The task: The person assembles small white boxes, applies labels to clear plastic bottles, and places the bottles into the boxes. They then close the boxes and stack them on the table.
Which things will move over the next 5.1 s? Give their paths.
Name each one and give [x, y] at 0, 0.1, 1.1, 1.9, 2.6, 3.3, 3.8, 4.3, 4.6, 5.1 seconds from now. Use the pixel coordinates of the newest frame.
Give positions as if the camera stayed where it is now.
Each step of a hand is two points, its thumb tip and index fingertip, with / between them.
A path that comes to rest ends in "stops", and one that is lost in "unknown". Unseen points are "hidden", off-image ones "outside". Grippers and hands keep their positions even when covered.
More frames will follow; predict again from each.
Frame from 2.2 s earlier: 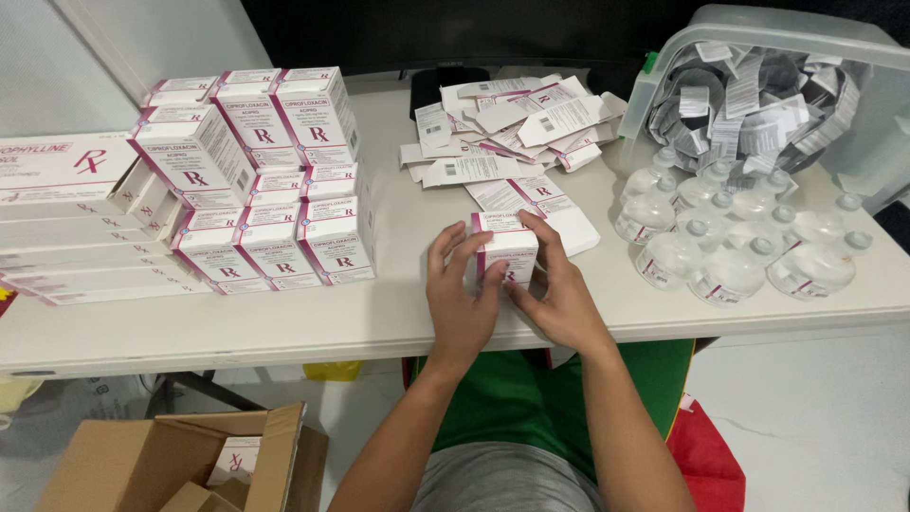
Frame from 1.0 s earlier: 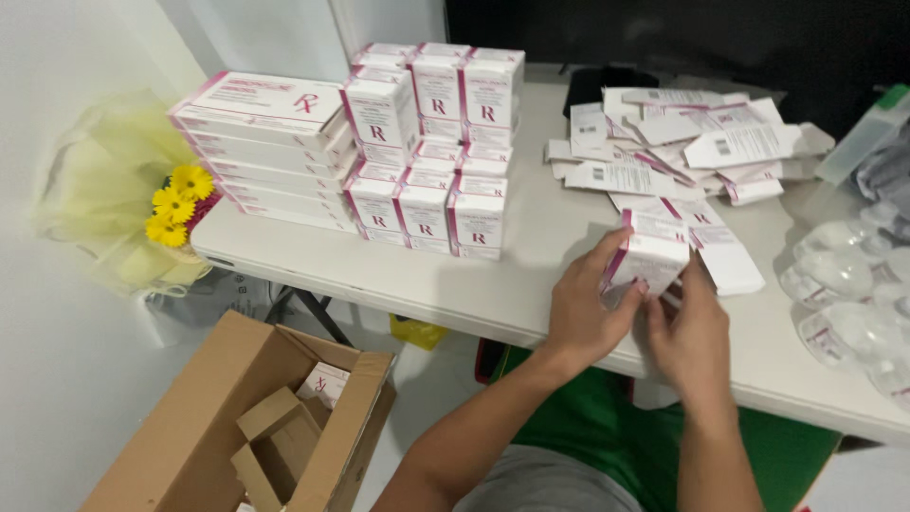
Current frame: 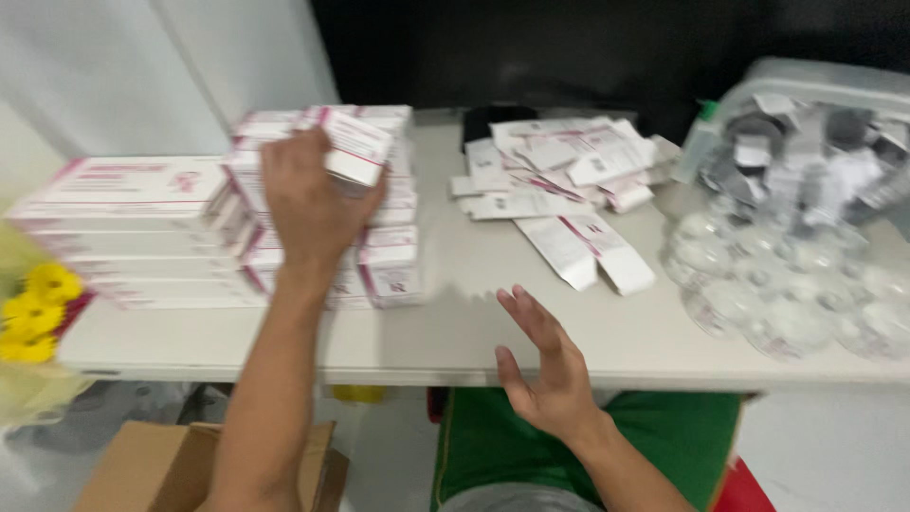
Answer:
white and pink Rx box: [348, 156] [333, 165] [291, 168] stops
white and pink Rx box: [583, 245] [583, 245] [572, 185] [576, 202] [584, 234] [583, 230] [583, 237] [580, 234] [589, 235] [577, 240]
left hand: [378, 169]/[329, 143] [374, 168]/[317, 138] [577, 223]/[512, 139] [579, 261]/[554, 165] [585, 270]/[589, 216] [576, 253]/[586, 207] [573, 247]/[585, 215] [581, 279]/[583, 225] [580, 283]/[581, 193] [589, 280]/[579, 191]
right hand: [498, 347]/[521, 294] [530, 335]/[551, 279] [628, 244]/[625, 230] [591, 279]/[627, 212] [595, 269]/[616, 239] [616, 266]/[622, 253] [614, 267]/[623, 256] [608, 270]/[643, 239] [603, 283]/[630, 249] [571, 297]/[611, 231]

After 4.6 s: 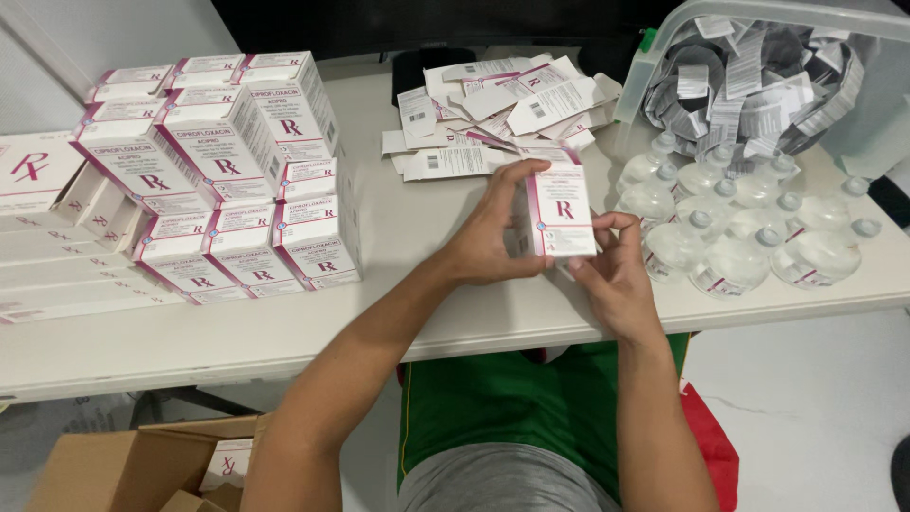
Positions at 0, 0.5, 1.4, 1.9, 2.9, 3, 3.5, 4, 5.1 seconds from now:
white and pink Rx box: [556, 213] [543, 219] [535, 238] [543, 230] [551, 251] [554, 252] [568, 263] [566, 252] [556, 234]
clear plastic bottle: [674, 247] [674, 247] [674, 247] [674, 247] [674, 247] [674, 247] [674, 247] [674, 247] [618, 249]
left hand: [547, 266]/[547, 167] [557, 261]/[545, 164] [536, 210]/[536, 183] [526, 223]/[515, 175] [533, 213]/[514, 194] [534, 214]/[524, 196] [545, 244]/[556, 208] [540, 215]/[556, 193] [552, 229]/[537, 177]
right hand: [571, 263]/[599, 225] [538, 278]/[579, 207] [544, 266]/[545, 230] [540, 257]/[593, 203] [604, 245]/[586, 227] [606, 243]/[590, 219] [623, 243]/[593, 209] [612, 235]/[606, 211] [613, 243]/[654, 189]

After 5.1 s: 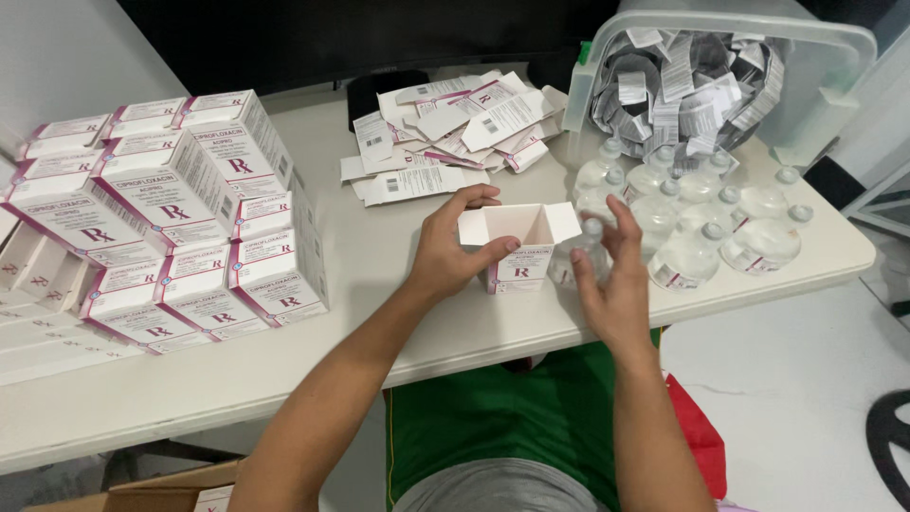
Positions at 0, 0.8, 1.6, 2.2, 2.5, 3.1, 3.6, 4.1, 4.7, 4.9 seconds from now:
white and pink Rx box: [519, 249] [524, 245] [516, 262] [525, 259] [533, 255] [525, 264] [524, 270] stops
clear plastic bottle: [580, 257] [613, 214] [536, 220] [532, 239] [533, 241] hidden hidden hidden hidden hidden
left hand: [514, 245]/[495, 196] [523, 257]/[506, 206] [522, 268]/[513, 210] [528, 269]/[494, 188] [502, 236]/[472, 205] [512, 232]/[495, 193] [509, 244]/[519, 222] [511, 266]/[525, 234] [513, 266]/[529, 247] [513, 259]/[530, 246]
right hand: [574, 253]/[606, 199] [576, 244]/[673, 207] [530, 250]/[544, 178] [541, 251]/[540, 221] [606, 239]/[622, 229] [561, 243]/[547, 236] [561, 254]/[564, 211] [559, 258]/[550, 231] [561, 260]/[550, 235] [558, 262]/[554, 239]

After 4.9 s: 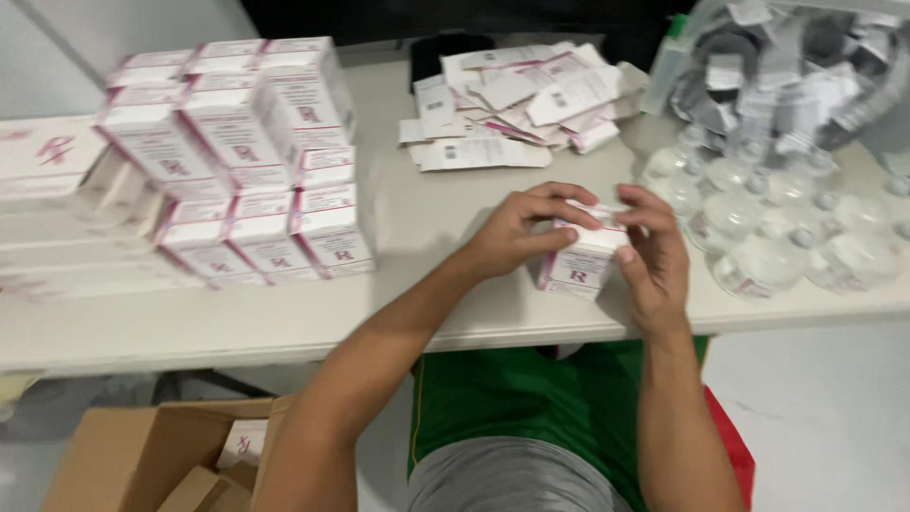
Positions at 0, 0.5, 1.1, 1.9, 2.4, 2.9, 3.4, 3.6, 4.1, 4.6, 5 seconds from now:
white and pink Rx box: [580, 253] [576, 236] [333, 121] [302, 124] stops
white and pink Rx box: [476, 152] [476, 152] [476, 152] [478, 186] [509, 165] [502, 150] [509, 190] [508, 208] [502, 208] [493, 206] [491, 206]
left hand: [572, 237]/[592, 225] [550, 271]/[566, 237] [316, 175]/[295, 130] [475, 133]/[467, 82] [401, 99]/[415, 87] [506, 174]/[456, 94] [509, 175]/[481, 106] [502, 180]/[505, 128] [499, 181]/[470, 116] [495, 178]/[492, 129] [495, 178]/[486, 120]
right hand: [623, 246]/[620, 220] [565, 267]/[596, 216] [330, 170]/[331, 114] [474, 233]/[484, 197] [522, 197]/[523, 129] [535, 145]/[528, 110] [520, 150]/[502, 128] [527, 135]/[507, 143] [528, 134]/[522, 125] [531, 142]/[525, 142] [528, 142]/[523, 141]

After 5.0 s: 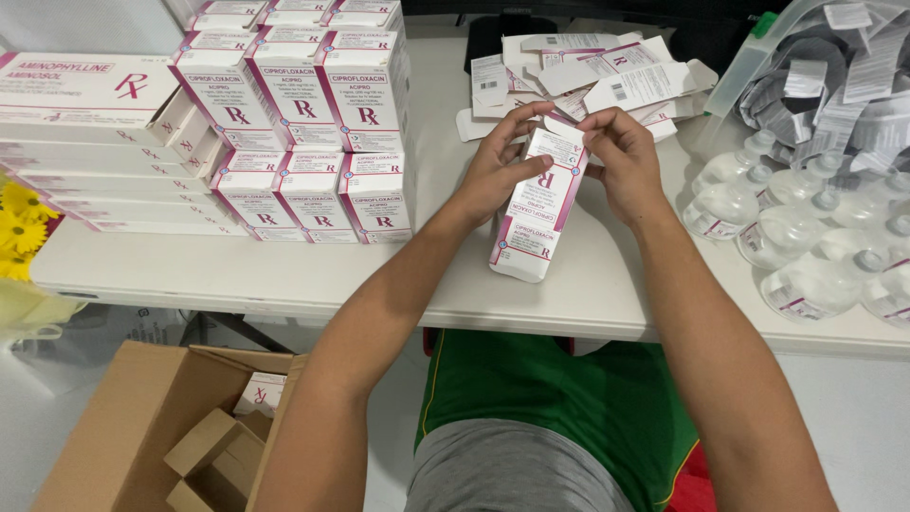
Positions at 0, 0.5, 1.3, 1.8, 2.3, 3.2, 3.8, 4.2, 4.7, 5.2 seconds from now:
white and pink Rx box: [542, 195] [539, 198] [527, 173] [551, 153] [565, 166] [589, 131] stops
folded printed paper label: hidden hidden hidden hidden hidden hidden outside [897, 41] [657, 51] [554, 150]
left hand: [551, 167]/[549, 106] [551, 162]/[550, 126] [506, 120]/[524, 131] [544, 134]/[529, 114] [524, 130]/[528, 120] [633, 237]/[649, 204] [624, 229]/[638, 188] [620, 224]/[634, 186] [606, 197]/[608, 157] [537, 135]/[547, 109]
right hand: [588, 134]/[583, 132] [579, 139]/[581, 136] [539, 204]/[543, 133] [548, 201]/[559, 131] [607, 135]/[615, 92] [735, 111]/[736, 101] outside outside [671, 121]/[679, 119] [547, 193]/[552, 180]

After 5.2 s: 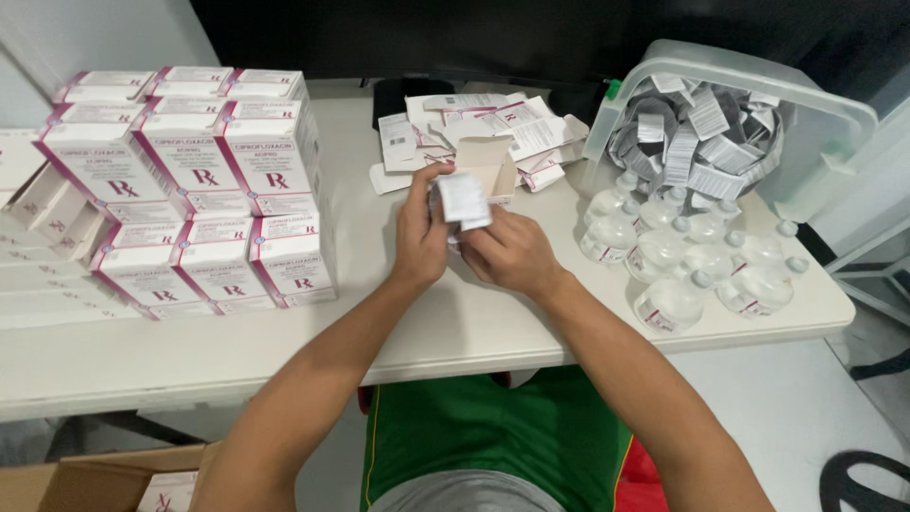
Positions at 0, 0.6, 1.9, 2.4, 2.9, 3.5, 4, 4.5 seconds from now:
clear plastic bottle: [609, 238] [609, 238] [609, 238] [596, 237] [517, 291] [528, 280] [527, 275] [521, 279]
folded printed paper label: [462, 202] [490, 211] [502, 241] [483, 268] [491, 298] [502, 281] [549, 298] [550, 282]
left hand: [445, 190]/[451, 167] [491, 219]/[492, 210] [497, 241]/[479, 246] [492, 258]/[489, 242] [514, 268]/[520, 249] [490, 297]/[532, 252] [498, 291]/[517, 246] [496, 302]/[516, 257]
right hand: [461, 240]/[463, 228] [502, 195]/[534, 174] [536, 207]/[540, 186] [599, 234]/[591, 204] [525, 280]/[558, 240] [540, 273]/[562, 250] [550, 287]/[551, 256] [525, 312]/[540, 262]

